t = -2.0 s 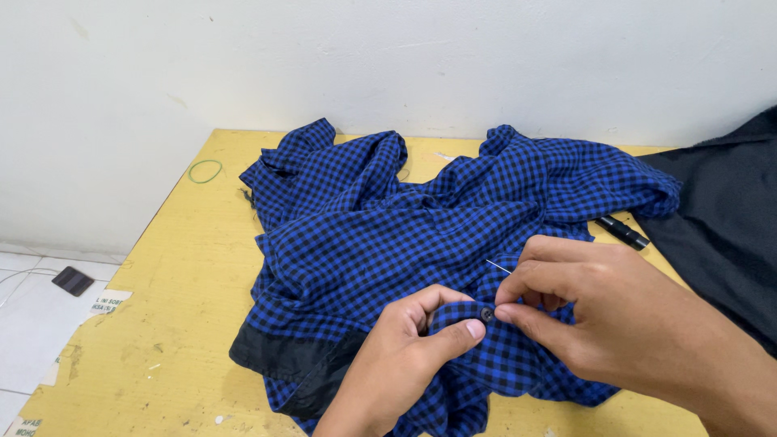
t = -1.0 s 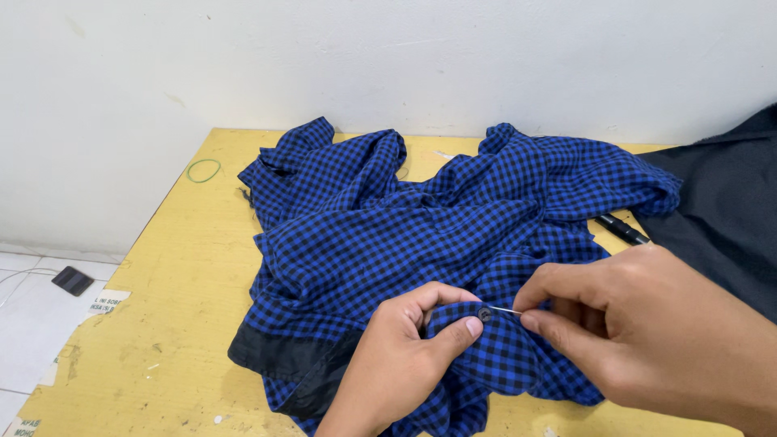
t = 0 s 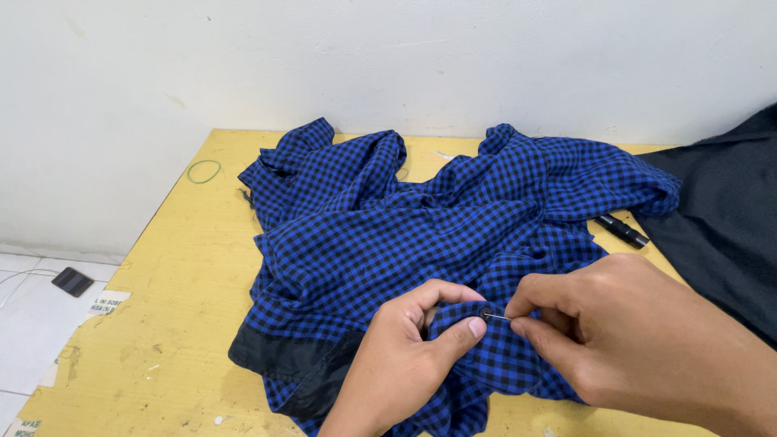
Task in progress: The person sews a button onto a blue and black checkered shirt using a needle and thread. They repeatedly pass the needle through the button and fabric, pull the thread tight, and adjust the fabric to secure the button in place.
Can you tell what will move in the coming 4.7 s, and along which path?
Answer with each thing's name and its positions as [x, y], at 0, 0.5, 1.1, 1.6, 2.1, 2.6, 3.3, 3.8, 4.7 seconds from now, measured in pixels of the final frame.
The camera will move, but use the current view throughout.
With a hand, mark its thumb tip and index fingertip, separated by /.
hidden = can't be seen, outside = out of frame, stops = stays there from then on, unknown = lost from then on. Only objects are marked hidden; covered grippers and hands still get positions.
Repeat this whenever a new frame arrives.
threaded sewing needle: [500, 317] [499, 313] [495, 309] [493, 299] [482, 298] [490, 294] [491, 290] [552, 217] [601, 175]
small black button: [486, 313] [484, 309] [485, 304] [483, 294] [489, 296] [495, 298] [506, 310] [507, 314] [502, 310]
left hand: [484, 327]/[481, 307] [483, 325]/[483, 302] [483, 317]/[480, 287] [479, 306]/[462, 283] [473, 307]/[464, 286] [484, 311]/[482, 294] [497, 322]/[497, 311] stops
right hand: [519, 339]/[525, 329] [522, 336]/[528, 328] [510, 328]/[537, 338] [502, 312]/[526, 321] [487, 316]/[499, 308] [490, 313]/[515, 295] [490, 275]/[509, 309] [564, 191]/[550, 209] [618, 160]/[607, 164]

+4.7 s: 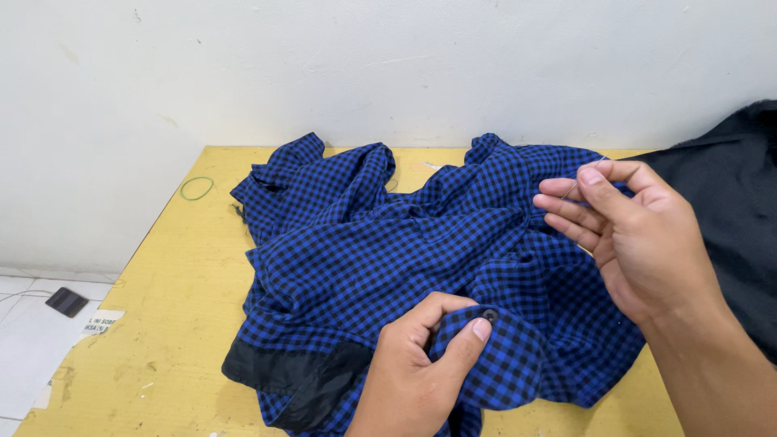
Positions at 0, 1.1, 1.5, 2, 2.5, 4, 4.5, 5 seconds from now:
threaded sewing needle: [580, 182] [595, 171] [553, 195] [501, 298] [498, 302] [492, 301] [483, 298] [475, 309]
small black button: [489, 316] [474, 312] [485, 311] [482, 308] [483, 310] [483, 308] [477, 305] [469, 301]
left hand: [486, 328]/[485, 322] [472, 320]/[470, 313] [482, 321]/[480, 318] [481, 319]/[481, 316] [482, 320]/[482, 318] [481, 319]/[483, 316] [473, 313]/[477, 312] [469, 309]/[472, 316]
right hand: [595, 168]/[586, 171] [597, 168]/[591, 168] [564, 197]/[552, 190] [512, 295]/[502, 295] [506, 300]/[493, 298] [503, 304]/[497, 305] [500, 294]/[483, 286] [482, 312]/[481, 305]

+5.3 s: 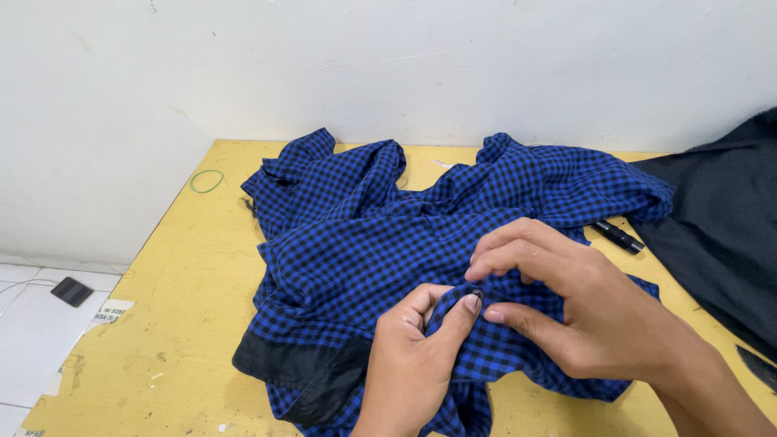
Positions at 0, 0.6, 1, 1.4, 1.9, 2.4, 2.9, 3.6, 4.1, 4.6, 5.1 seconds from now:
threaded sewing needle: [480, 303] [468, 302] [458, 289] [535, 229] [594, 193] [640, 167] [650, 151] [581, 232] [508, 313] [503, 309] [492, 301]
left hand: [475, 301]/[478, 311] [468, 301]/[466, 314] [455, 293]/[458, 304] [456, 301]/[459, 312] [466, 305]/[463, 318] [468, 305]/[464, 316] [472, 302]/[469, 313] [474, 307]/[482, 314] [476, 312]/[477, 300] [474, 313]/[473, 298] [475, 306]/[462, 296]
right hand: [493, 318]/[481, 281] [479, 305]/[479, 296] [473, 289]/[476, 282] [539, 235]/[538, 231] [592, 210]/[579, 194] [627, 200]/[616, 190] [645, 186]/[635, 174] [597, 231]/[583, 217] [541, 334]/[541, 330] [532, 330]/[533, 321] [511, 324]/[522, 325]

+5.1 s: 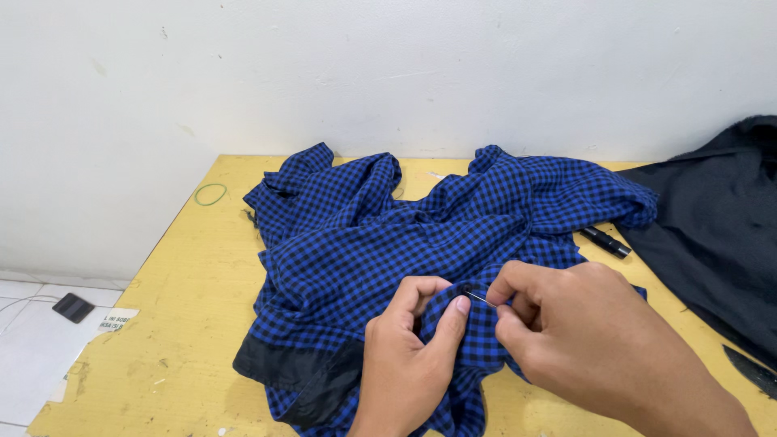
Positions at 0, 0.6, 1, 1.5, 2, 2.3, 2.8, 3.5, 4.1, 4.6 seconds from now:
threaded sewing needle: [482, 299] [469, 289] [479, 298] [494, 290] [497, 264] [533, 220] [554, 207] [564, 212] [571, 206] [512, 244]
small black button: [464, 290] [467, 289] [477, 294] [496, 307] [486, 300] [486, 301] [483, 300] [483, 300] [488, 306] [481, 302]
left hand: [465, 303]/[454, 294] [466, 305]/[461, 294] [473, 308]/[471, 294] [484, 319]/[486, 304] [479, 311]/[479, 300] [480, 311]/[484, 305] [477, 310]/[484, 307] [478, 310]/[483, 307] [482, 318]/[488, 315] [478, 314]/[481, 311]
right hand: [499, 319]/[510, 321] [483, 304]/[491, 303] [501, 263]/[512, 264] [495, 261]/[497, 284] [504, 237]/[499, 252] [554, 209]/[541, 216] [562, 206]/[555, 209] [578, 201]/[564, 209] [580, 200]/[575, 203] [524, 243]/[508, 237]

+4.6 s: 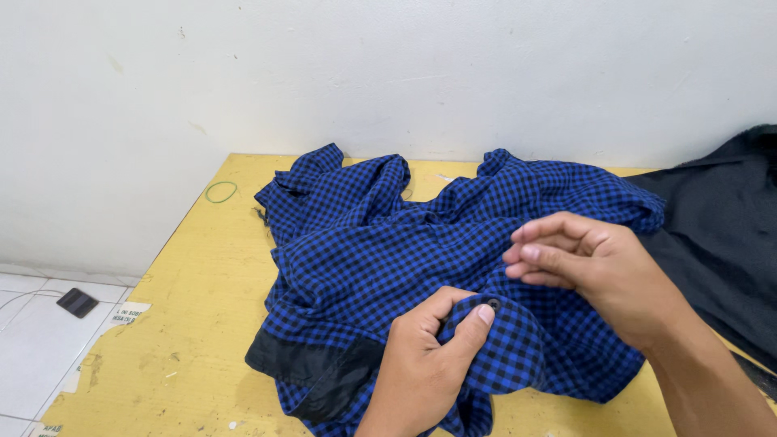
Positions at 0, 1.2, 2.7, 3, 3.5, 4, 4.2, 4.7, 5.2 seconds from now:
threaded sewing needle: [522, 246] [500, 291] stops
left hand: [489, 315]/[492, 312] [485, 310]/[492, 308] [480, 308]/[492, 311] stops
right hand: [534, 246]/[518, 240] [508, 288]/[495, 287] stops

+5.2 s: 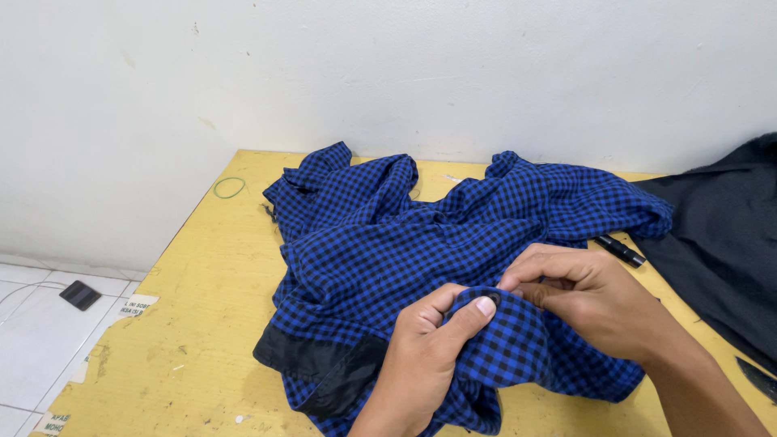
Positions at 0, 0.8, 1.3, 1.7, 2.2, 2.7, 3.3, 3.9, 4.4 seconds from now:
threaded sewing needle: [509, 290] [508, 289] [507, 289] [508, 293] [504, 289] [489, 290] [475, 303] [466, 304] [468, 291]
left hand: [487, 305]/[499, 310] [487, 304]/[496, 311] [487, 307]/[495, 311] [488, 309]/[496, 309] [488, 307]/[496, 308] [480, 298]/[485, 312] [473, 299]/[479, 302] [468, 296]/[474, 302] [470, 292]/[475, 298]
right hand: [518, 293]/[507, 293] [520, 289]/[508, 289] [520, 290]/[508, 290] [520, 293]/[509, 292] [521, 295]/[508, 294] [511, 281]/[493, 265] [491, 309]/[484, 299] [478, 309]/[477, 298] [484, 294]/[488, 284]

